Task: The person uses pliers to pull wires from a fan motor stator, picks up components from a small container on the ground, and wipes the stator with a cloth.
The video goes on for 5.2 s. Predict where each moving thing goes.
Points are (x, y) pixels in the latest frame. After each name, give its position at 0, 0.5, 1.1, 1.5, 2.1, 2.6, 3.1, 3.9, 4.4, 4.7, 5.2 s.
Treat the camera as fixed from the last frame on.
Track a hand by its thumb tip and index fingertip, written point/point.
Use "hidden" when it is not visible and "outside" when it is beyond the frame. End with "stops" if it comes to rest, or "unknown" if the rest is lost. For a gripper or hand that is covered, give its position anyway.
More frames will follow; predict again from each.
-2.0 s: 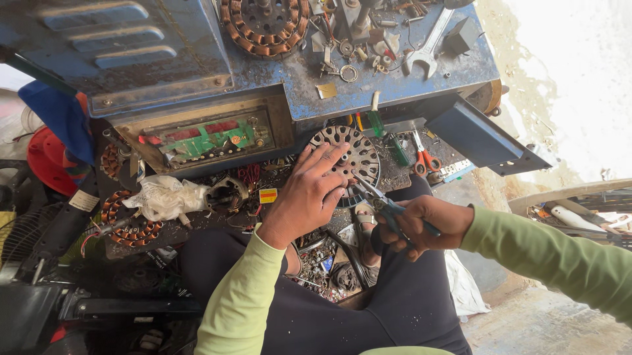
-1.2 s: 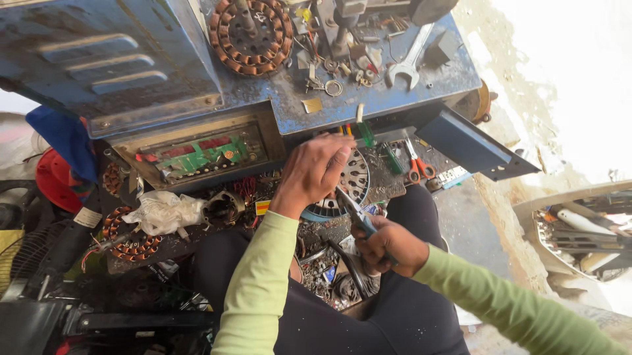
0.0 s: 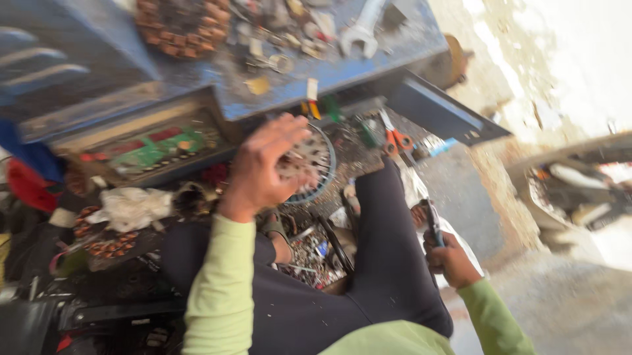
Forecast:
blue-handled pliers: (433, 225) (438, 265) (383, 224) (327, 208) (318, 194) (332, 211) (349, 215) (355, 199) (454, 252) (440, 268) (446, 248)
round slotted fan motor stator: (298, 161) (295, 155) (301, 175) (293, 173) (291, 166) (302, 170) (306, 174) (307, 177) (306, 175) (291, 163) (294, 162)
left hand: (313, 169)/(307, 132) (317, 197)/(297, 118) (301, 164)/(305, 127) (301, 153)/(303, 128) (288, 138)/(300, 123) (303, 136)/(309, 124) (307, 147)/(309, 130) (309, 145)/(310, 127) (327, 180)/(316, 155) (324, 189)/(315, 172) (333, 198)/(316, 175)
right hand: (433, 255)/(434, 243) (437, 272)/(428, 265) (418, 257)/(380, 247) (379, 233)/(349, 230) (347, 240)/(341, 228) (344, 239)/(342, 228) (370, 230)/(347, 218) (360, 213)/(361, 194) (442, 268)/(445, 260) (431, 272)/(428, 270) (435, 261)/(432, 252)

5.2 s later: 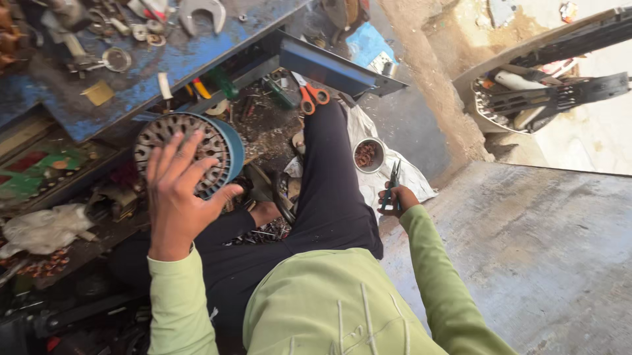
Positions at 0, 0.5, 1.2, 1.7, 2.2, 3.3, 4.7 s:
blue-handled pliers: (392, 186) (319, 142) (327, 152) stops
round slotted fan motor stator: (183, 156) (205, 155) (208, 157) (210, 154) (196, 162) (196, 159) (190, 158)
left hand: (238, 182)/(214, 162) (212, 173)/(205, 173) (215, 176)/(206, 158) (220, 156)/(213, 164) (192, 197)/(190, 196) (202, 199)/(203, 195) (339, 192)/(333, 191)
right hand: (391, 196)/(388, 188) (325, 158)/(327, 136) (252, 164)/(251, 158) (287, 145)/(290, 146) (253, 149)/(245, 144) (252, 151)/(238, 150) (347, 195)/(345, 193)

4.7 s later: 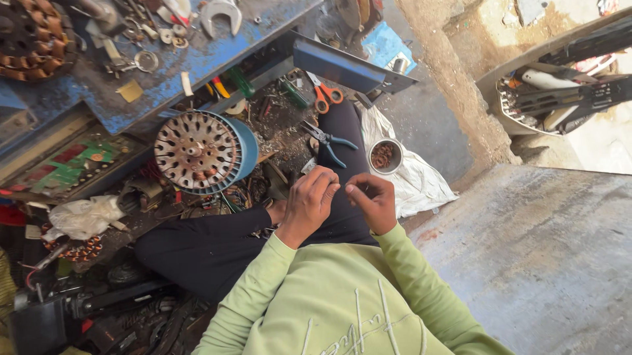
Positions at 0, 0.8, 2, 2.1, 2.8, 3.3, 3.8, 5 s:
round slotted fan motor stator: (196, 151) (196, 151) (201, 152) (202, 153) (205, 152) (207, 151) (206, 154) (217, 147)
left hand: (338, 183)/(333, 182) (305, 188)/(301, 183) (232, 172)/(148, 114) (232, 172)/(150, 116) (230, 174)/(159, 114) (227, 170)/(157, 113) (227, 179)/(169, 124) (238, 186)/(189, 107)
right hand: (349, 188)/(348, 186) (413, 168)/(414, 168) (256, 137)/(255, 130) (252, 136)/(251, 127) (246, 145)/(244, 139) (271, 135)/(271, 137) (423, 165)/(428, 164) (349, 138)/(355, 136)

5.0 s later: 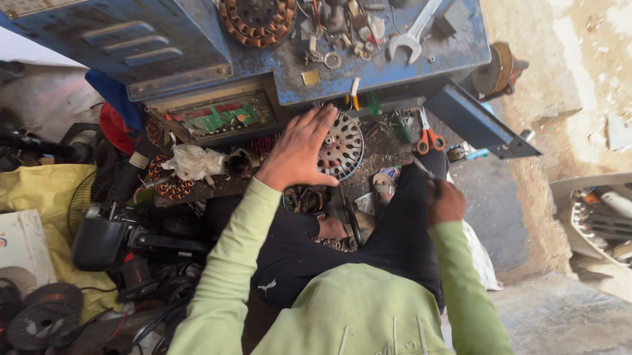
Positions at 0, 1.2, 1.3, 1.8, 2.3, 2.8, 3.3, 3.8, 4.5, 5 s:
blue-handled pliers: (431, 177) (316, 177) (321, 175) (331, 167) (348, 174) (357, 180) (355, 175) (372, 180) (400, 196) (465, 213)
left hand: (336, 184)/(333, 105) (354, 186)/(353, 112) (357, 182)/(350, 109) (348, 174)/(354, 150) (348, 160)/(348, 155) (345, 177)/(348, 173) (354, 134)/(350, 99) (348, 124)/(348, 105) (355, 168)/(353, 162) (346, 153)/(344, 148)
right hand: (430, 183)/(435, 183) (371, 192)/(368, 178) (372, 186)/(368, 174) (370, 189)/(370, 169) (372, 185)/(377, 163) (389, 210)/(357, 188) (379, 209)/(368, 198) (383, 216)/(379, 203) (395, 233)/(396, 212) (447, 243)/(452, 228)

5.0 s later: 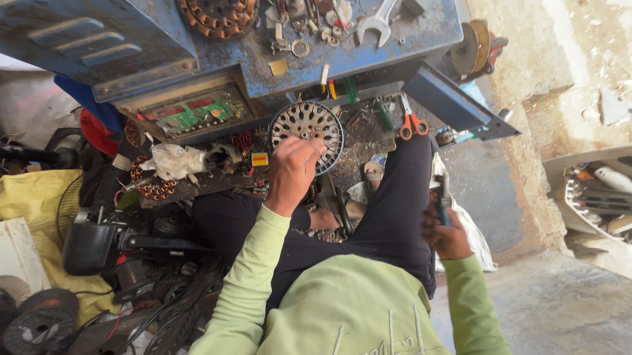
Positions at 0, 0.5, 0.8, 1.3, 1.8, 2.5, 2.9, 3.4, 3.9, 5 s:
blue-handled pliers: (443, 202) (438, 227) (435, 238) (470, 215) (352, 197) (346, 187) (344, 183) stops
left hand: (323, 147)/(320, 143) (299, 154)/(304, 154) (291, 144)/(293, 147) (295, 144)/(296, 145) (303, 148)/(299, 144) (306, 159)/(304, 153) (324, 125)/(328, 111) (319, 136)/(326, 115) (317, 150)/(318, 137) (321, 166)/(317, 150)
right hand: (433, 233)/(438, 217) (439, 243)/(441, 241) (431, 234)/(433, 235) (471, 233)/(461, 219) (377, 227)/(342, 214) (373, 220)/(343, 207) (366, 215)/(345, 198) (365, 210)/(343, 194) stops

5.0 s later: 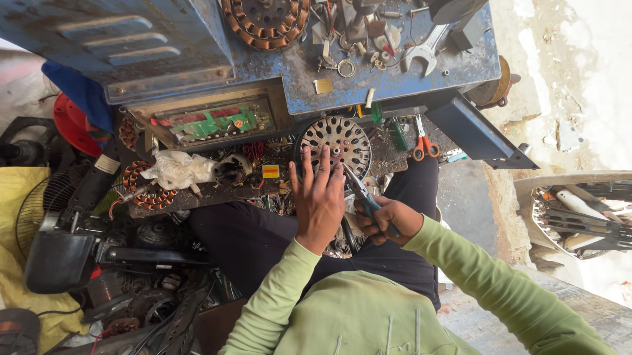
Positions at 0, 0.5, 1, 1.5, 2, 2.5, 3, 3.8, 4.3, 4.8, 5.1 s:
blue-handled pliers: (364, 195) (362, 193) (363, 195) (361, 195) (359, 200) (364, 192) (358, 195) (360, 184) (358, 175) (365, 181) (377, 172)
left hand: (343, 180)/(340, 163) (339, 176)/(337, 171) (339, 176)/(345, 172) (338, 158)/(344, 142) (357, 135)/(361, 121) (353, 137)/(351, 120) (351, 135)/(351, 115) (341, 141)/(339, 119) (347, 135)/(345, 114) (346, 135)/(343, 114) (348, 133)/(340, 110)
right hand: (384, 227)/(364, 211) (379, 225)/(364, 209) (380, 226)/(362, 209) (365, 227)/(365, 214) (357, 227)/(357, 221) (378, 224)/(362, 206) (355, 217)/(351, 209) (366, 216)/(355, 203) (380, 206)/(359, 193) (372, 197)/(369, 192) (384, 188)/(383, 166)

